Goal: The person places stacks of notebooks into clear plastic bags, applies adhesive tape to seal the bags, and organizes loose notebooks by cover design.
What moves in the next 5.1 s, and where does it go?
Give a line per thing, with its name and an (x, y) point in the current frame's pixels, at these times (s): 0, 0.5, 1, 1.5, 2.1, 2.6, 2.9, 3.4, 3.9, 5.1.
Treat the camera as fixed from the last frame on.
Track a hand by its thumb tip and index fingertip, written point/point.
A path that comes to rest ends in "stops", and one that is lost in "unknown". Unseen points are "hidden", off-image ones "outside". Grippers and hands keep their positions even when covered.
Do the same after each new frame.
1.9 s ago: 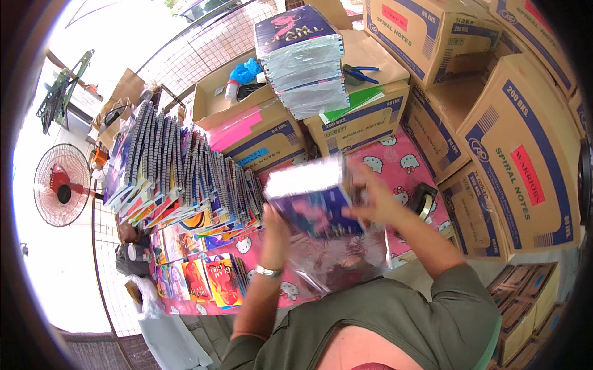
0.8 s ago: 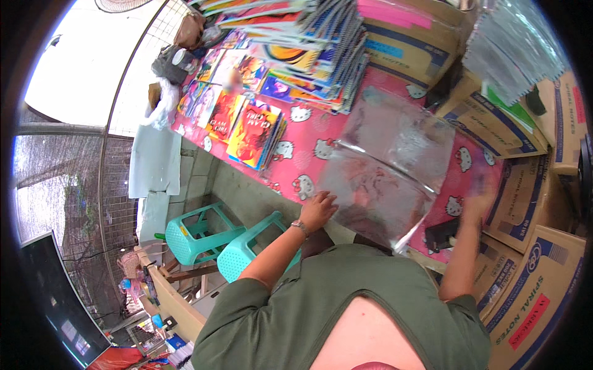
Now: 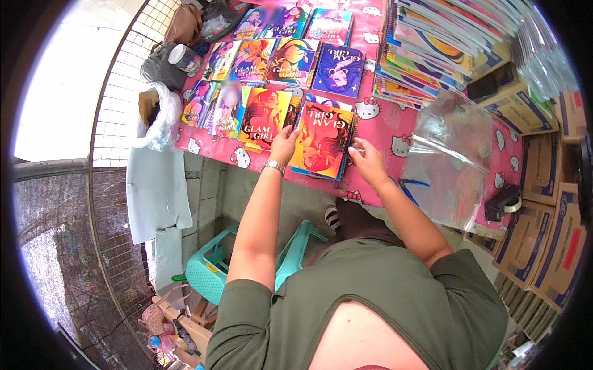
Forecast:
stack of assorted Glam Girl spiral notebooks: (322, 141) (338, 150) (344, 152) (345, 151) (320, 154) (308, 167) stops
purple and pink Glam Girl notebook: hidden hidden hidden hidden hidden hidden (335, 109) (326, 75) (335, 66) (341, 70)
left hand: (299, 129)/(293, 127) (312, 148)/(306, 140) (285, 134)/(266, 113) (298, 163)/(286, 131) (315, 151)/(308, 145) (292, 173)/(294, 169) (287, 176)/(288, 169) (295, 174)/(293, 161) (297, 174)/(296, 159) (292, 182)/(294, 170)
right hand: (349, 148)/(354, 139) (353, 156)/(368, 144) (361, 156)/(372, 147) (363, 154)/(373, 146) (338, 171)/(356, 155) (342, 174)/(347, 170) (361, 135)/(360, 127) (330, 89)/(347, 72) (345, 78)/(348, 64) (342, 172)/(349, 164)

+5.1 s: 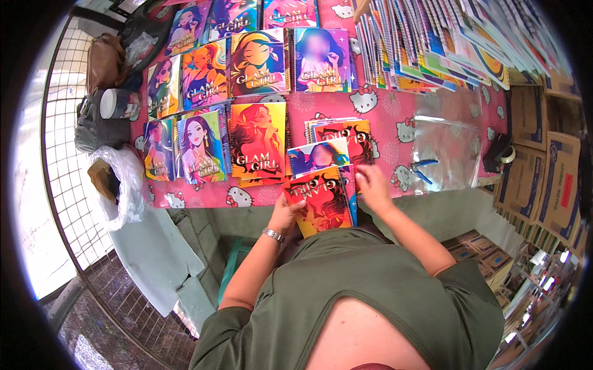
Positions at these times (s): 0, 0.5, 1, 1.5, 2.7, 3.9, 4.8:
stack of assorted Glam Girl spiral notebooks: (322, 190) (316, 190) (335, 175) (346, 188) (345, 169) (346, 151) (350, 153)
dark blue Glam Girl notebook: (348, 185) (352, 162) (426, 151) (445, 166) hidden hidden hidden
left hand: (306, 201)/(301, 187) (299, 199)/(296, 183) (326, 182)/(332, 172) (349, 188)/(350, 178) (306, 165)/(300, 154) (319, 177)/(319, 145) (330, 165)/(329, 123)
right hand: (357, 176)/(360, 165) (369, 165)/(367, 165) (438, 162)/(441, 148) (457, 175)/(460, 162) (372, 168)/(374, 149) (368, 192)/(392, 147) (364, 165)/(375, 132)

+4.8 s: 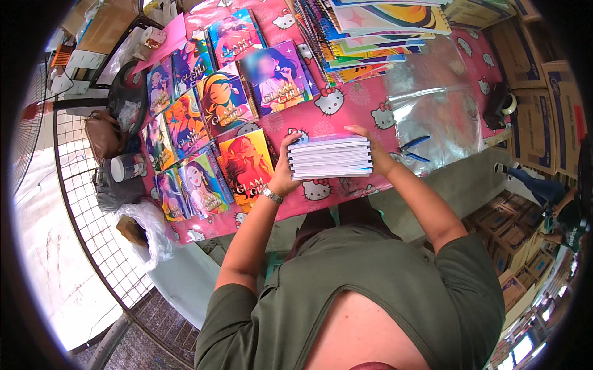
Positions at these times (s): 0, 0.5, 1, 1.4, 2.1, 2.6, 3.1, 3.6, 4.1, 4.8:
stack of assorted Glam Girl spiral notebooks: (330, 157) (328, 150) (322, 151) (321, 152) (325, 160) (329, 169) (327, 173) (328, 162) (323, 160) (449, 122)
left hand: (315, 174)/(299, 135) (318, 174)/(301, 138) (319, 163)/(305, 145) (273, 149)/(303, 146) (318, 188)/(299, 154) (317, 185)/(300, 157) (309, 185)/(300, 159) (310, 188)/(279, 146) (309, 170)/(307, 151) (419, 135)/(419, 98)
right hand: (349, 164)/(348, 129) (347, 164)/(350, 128) (344, 149)/(355, 127) (349, 168)/(344, 162) (347, 168)/(342, 130) (342, 171)/(339, 142) (348, 168)/(340, 145) (353, 178)/(368, 125) (340, 187)/(359, 132) (475, 135)/(486, 118)

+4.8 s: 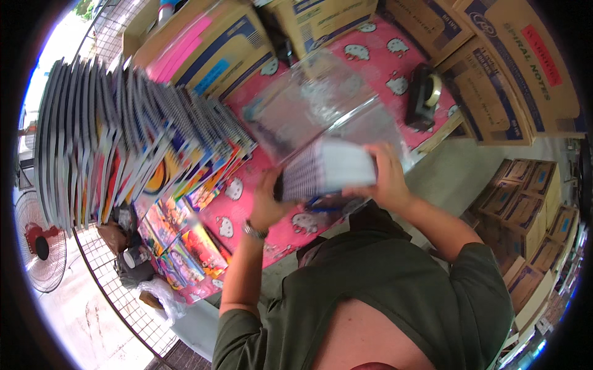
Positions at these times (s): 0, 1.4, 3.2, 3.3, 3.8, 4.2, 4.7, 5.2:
stack of assorted Glam Girl spiral notebooks: (328, 172) (324, 128) (324, 130) (325, 132) (321, 129) (320, 133) (325, 126) (321, 126)
clear plastic bag: (324, 116) (329, 135) (329, 124) (324, 126) (321, 122) (325, 127) (331, 122) (325, 124)
left hand: (299, 198)/(283, 166) (308, 211)/(306, 203) (354, 172)/(341, 149) (354, 169)/(342, 148) (306, 117)/(304, 100) (322, 139)/(312, 114) (314, 136)/(314, 128) (323, 142)/(311, 125)
right hand: (350, 180)/(363, 151) (348, 199)/(349, 195) (307, 79)/(300, 72) (305, 83)/(299, 79) (334, 113)/(321, 102) (336, 108)/(331, 106) (319, 171)/(317, 143) (429, 124)/(428, 123)

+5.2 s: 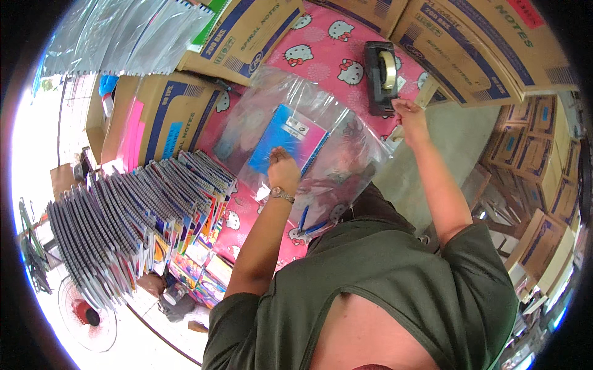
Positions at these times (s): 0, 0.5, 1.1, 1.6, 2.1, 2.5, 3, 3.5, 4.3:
stack of assorted Glam Girl spiral notebooks: (288, 143) (284, 146) (287, 147) (290, 134) (292, 136) (292, 129) (292, 135) (293, 128) (293, 124)
clear plastic bag: (288, 143) (283, 146) (287, 147) (290, 137) (292, 136) (292, 129) (293, 130) (293, 124) (291, 117)
left hand: (293, 160)/(278, 147) (312, 171)/(283, 152) (310, 178)/(287, 162) (235, 124)/(253, 132) (245, 176)/(237, 136) (272, 172)/(272, 165) (278, 152)/(279, 133) (322, 164)/(304, 131) (303, 158)/(305, 131)
right hand: (395, 104)/(395, 103) (294, 145)/(297, 144) (304, 139)/(305, 126) (320, 170)/(307, 133) (318, 145)/(313, 102) (340, 97)/(340, 89) (296, 167)/(289, 137) (390, 109)/(389, 111) (292, 103)/(294, 73)

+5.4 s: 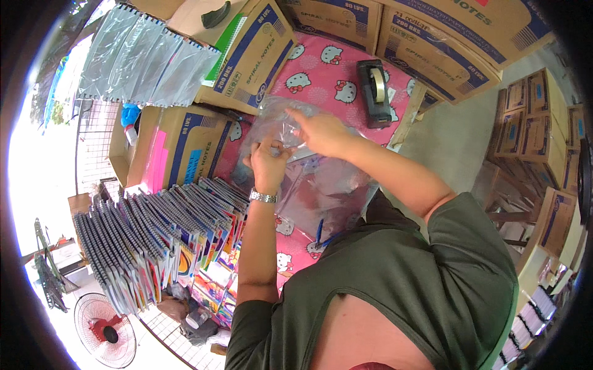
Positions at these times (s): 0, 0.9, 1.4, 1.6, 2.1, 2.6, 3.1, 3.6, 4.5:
stack of assorted Glam Girl spiral notebooks: (298, 145) (303, 143) (292, 147) (271, 170) (293, 172) (288, 174) (285, 171) (291, 170) (293, 168)
clear plastic bag: (295, 137) (299, 135) (292, 147) (271, 170) (291, 166) (287, 172) (285, 170) (290, 168) (289, 164)
left hand: (293, 150)/(284, 141) (288, 138)/(283, 128) (279, 165)/(276, 162) (327, 197)/(328, 190) (270, 179)/(263, 173) (286, 199)/(271, 184) (291, 195)/(282, 176) (319, 198)/(296, 171) (298, 195)/(295, 181)
right hand: (305, 129)/(301, 108) (298, 105)/(308, 110) (295, 158)/(272, 134) (295, 179)/(258, 152) (296, 163)/(291, 136) (311, 166)/(310, 166) (302, 205)/(292, 180) (389, 116)/(390, 115) (287, 149)/(290, 135)

